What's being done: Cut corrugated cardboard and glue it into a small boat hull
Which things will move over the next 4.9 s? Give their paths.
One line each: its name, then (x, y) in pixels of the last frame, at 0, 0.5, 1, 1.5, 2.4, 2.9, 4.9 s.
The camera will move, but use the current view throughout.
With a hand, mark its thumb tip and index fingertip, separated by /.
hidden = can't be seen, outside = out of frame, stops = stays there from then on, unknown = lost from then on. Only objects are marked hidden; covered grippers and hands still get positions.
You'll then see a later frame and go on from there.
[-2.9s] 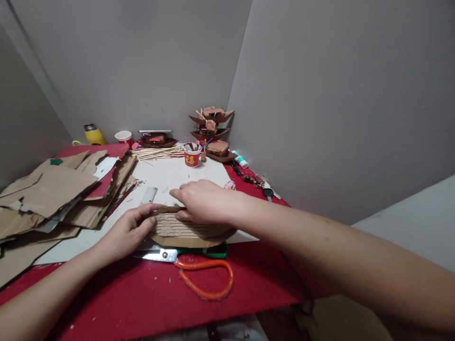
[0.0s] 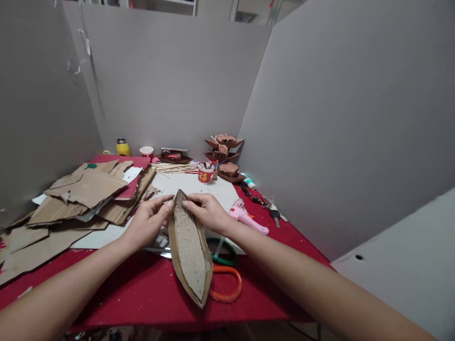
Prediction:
cardboard boat hull: (189, 252) (178, 239) (171, 226) (181, 231) (165, 226) hidden (154, 242)
pointed corrugated cardboard piece: (190, 248) (180, 237) (173, 223) (187, 233) (178, 229) (203, 223) (211, 256)
scissors with orange and green handles: (213, 267) (213, 267) (213, 267) (213, 267) (213, 267) (213, 267) (295, 278)
left hand: (177, 204)/(180, 199) (184, 218)/(184, 216) (174, 210)/(175, 205) (183, 214)/(177, 203) (165, 194)/(162, 193) unknown
right hand: (183, 204)/(183, 212) (186, 199)/(183, 200) (188, 199)/(183, 192) (182, 206)/(176, 194) (176, 204)/(179, 190) (214, 201)/(213, 184) (299, 322)/(275, 265)

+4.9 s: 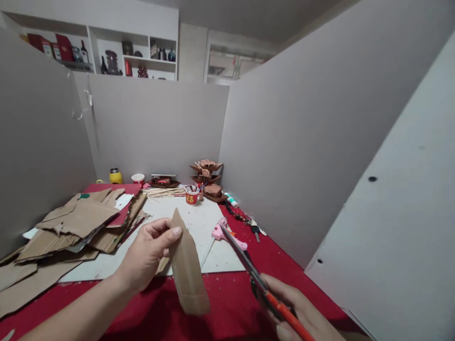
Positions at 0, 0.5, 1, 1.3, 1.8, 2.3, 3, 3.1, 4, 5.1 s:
pointed corrugated cardboard piece: (187, 265) (211, 267) (202, 262) (201, 266) (201, 266) (201, 270) (203, 275) (202, 275) (207, 243) (184, 222)
scissors with orange and green handles: (262, 284) (249, 286) (237, 281) (235, 284) (231, 285) (230, 287) (230, 288) (231, 287) (290, 234) (255, 298)
left hand: (183, 229)/(184, 234) (210, 232)/(208, 239) (201, 231)/(204, 237) (203, 234)/(204, 241) (206, 234)/(206, 241) (202, 232)/(200, 252) (206, 238)/(203, 258) (207, 239)/(204, 258) (180, 204)/(183, 206) (203, 232)/(202, 232)
right hand: (270, 327)/(255, 278) (255, 322)/(237, 279) (233, 307)/(230, 293) (229, 300)/(226, 298) (226, 296)/(225, 309) (223, 299)/(221, 309) (225, 299)/(224, 311) (226, 297)/(229, 313) (253, 232)/(261, 235) (258, 330)/(244, 289)

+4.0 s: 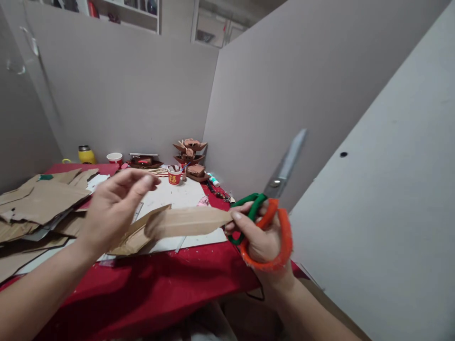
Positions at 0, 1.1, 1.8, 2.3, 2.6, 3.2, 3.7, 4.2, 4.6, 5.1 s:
pointed corrugated cardboard piece: (186, 222) (161, 202) (160, 206) (162, 207) (163, 206) (168, 211) (171, 216) (167, 207) (193, 253) (201, 233)
scissors with orange and green handles: (269, 207) (229, 266) (224, 274) (225, 278) (223, 281) (222, 282) (223, 280) (247, 248) (227, 234) (239, 222)
left hand: (154, 181)/(158, 184) (181, 211)/(181, 211) (183, 215)/(182, 218) (185, 217)/(183, 219) (186, 218)/(183, 220) (188, 222)/(187, 226) (194, 233)/(193, 240) (190, 234)/(191, 247) (170, 219)/(180, 209) (172, 212)/(179, 197)
right hand: (233, 207)/(239, 210) (230, 293)/(220, 258) (227, 296)/(217, 283) (222, 292)/(219, 296) (217, 293)/(218, 304) (213, 293)/(214, 302) (216, 292)/(217, 302) (227, 256)/(230, 271) (213, 232)/(208, 248) (213, 231)/(218, 231)

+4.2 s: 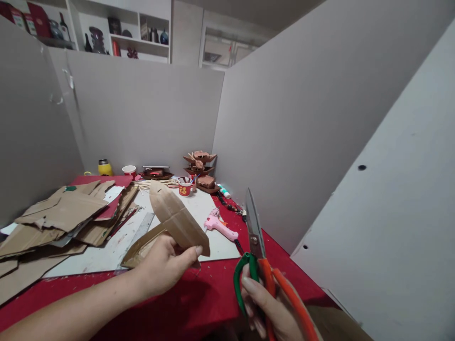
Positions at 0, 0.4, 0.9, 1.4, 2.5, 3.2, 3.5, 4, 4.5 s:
pointed corrugated cardboard piece: (178, 219) (204, 267) (212, 247) (214, 257) (194, 263) (194, 240) (175, 219) stops
scissors with orange and green handles: (260, 265) (238, 249) (251, 238) (254, 252) (250, 271) (243, 266) (253, 289) (248, 299) (248, 298)
left hand: (201, 247)/(202, 261) (182, 231)/(191, 221) (183, 224)/(190, 210) (189, 213)/(188, 228) (186, 215)/(184, 214) (209, 246)/(200, 259) (194, 230)/(183, 251) (194, 231)/(186, 254) (195, 232)/(188, 253)
right hand: (240, 273)/(243, 290) (224, 247)/(220, 263) (224, 246)/(229, 246) (225, 254)/(231, 256) (248, 276)/(232, 282) (222, 273)/(221, 274) (251, 308)/(243, 309) (247, 327)/(241, 310) (244, 327)/(245, 328)

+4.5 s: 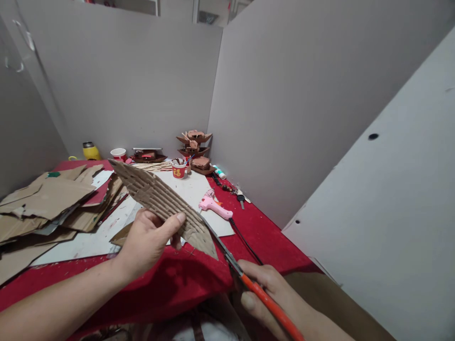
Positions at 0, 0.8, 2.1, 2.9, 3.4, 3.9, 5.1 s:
pointed corrugated cardboard piece: (165, 205) (173, 211) (139, 199) (154, 203) (141, 215) (175, 248) (183, 270)
scissors with orange and green handles: (242, 275) (242, 276) (246, 272) (246, 278) (255, 242) (254, 205) (222, 254)
left hand: (186, 214)/(179, 236) (191, 221)/(181, 243) (178, 213)/(175, 230) (183, 218)/(176, 247) (180, 218)/(171, 192) (191, 229)/(190, 223) (178, 209)/(180, 207)
right hand: (237, 304)/(237, 301) (233, 304)/(242, 300) (238, 300)/(249, 292) (239, 307)/(256, 301) (241, 251)/(236, 255) (227, 217)/(231, 220) (210, 279)/(213, 269)

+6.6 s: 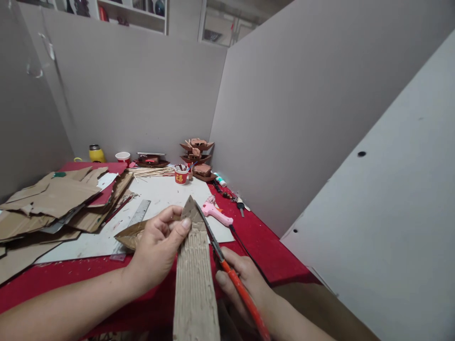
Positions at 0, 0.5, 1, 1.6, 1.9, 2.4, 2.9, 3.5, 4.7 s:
cardboard boat hull: (133, 236) (133, 236) (133, 236) (133, 236) (133, 236) (133, 236) (151, 213) (145, 205) (133, 222)
pointed corrugated cardboard piece: (196, 279) (185, 272) (124, 231) (153, 231) (159, 215) (154, 227) (160, 227) (152, 227) (138, 237)
scissors with orange and green handles: (223, 262) (229, 251) (247, 210) (260, 216) stops
left hand: (194, 219)/(192, 216) (193, 214)/(189, 213) (150, 187)/(147, 186) (186, 211)/(180, 220) (171, 191)/(174, 193) (139, 202)/(144, 210) (142, 230)/(153, 228) (137, 211)/(143, 214) (138, 217)/(148, 219)
right hand: (212, 273)/(222, 278) (215, 258)/(232, 268) (246, 210)/(254, 218) (194, 203)/(194, 187) (189, 197)/(187, 198) (182, 207)/(179, 212) (180, 215)/(181, 220) (174, 213)/(172, 209) (145, 246)/(144, 233)

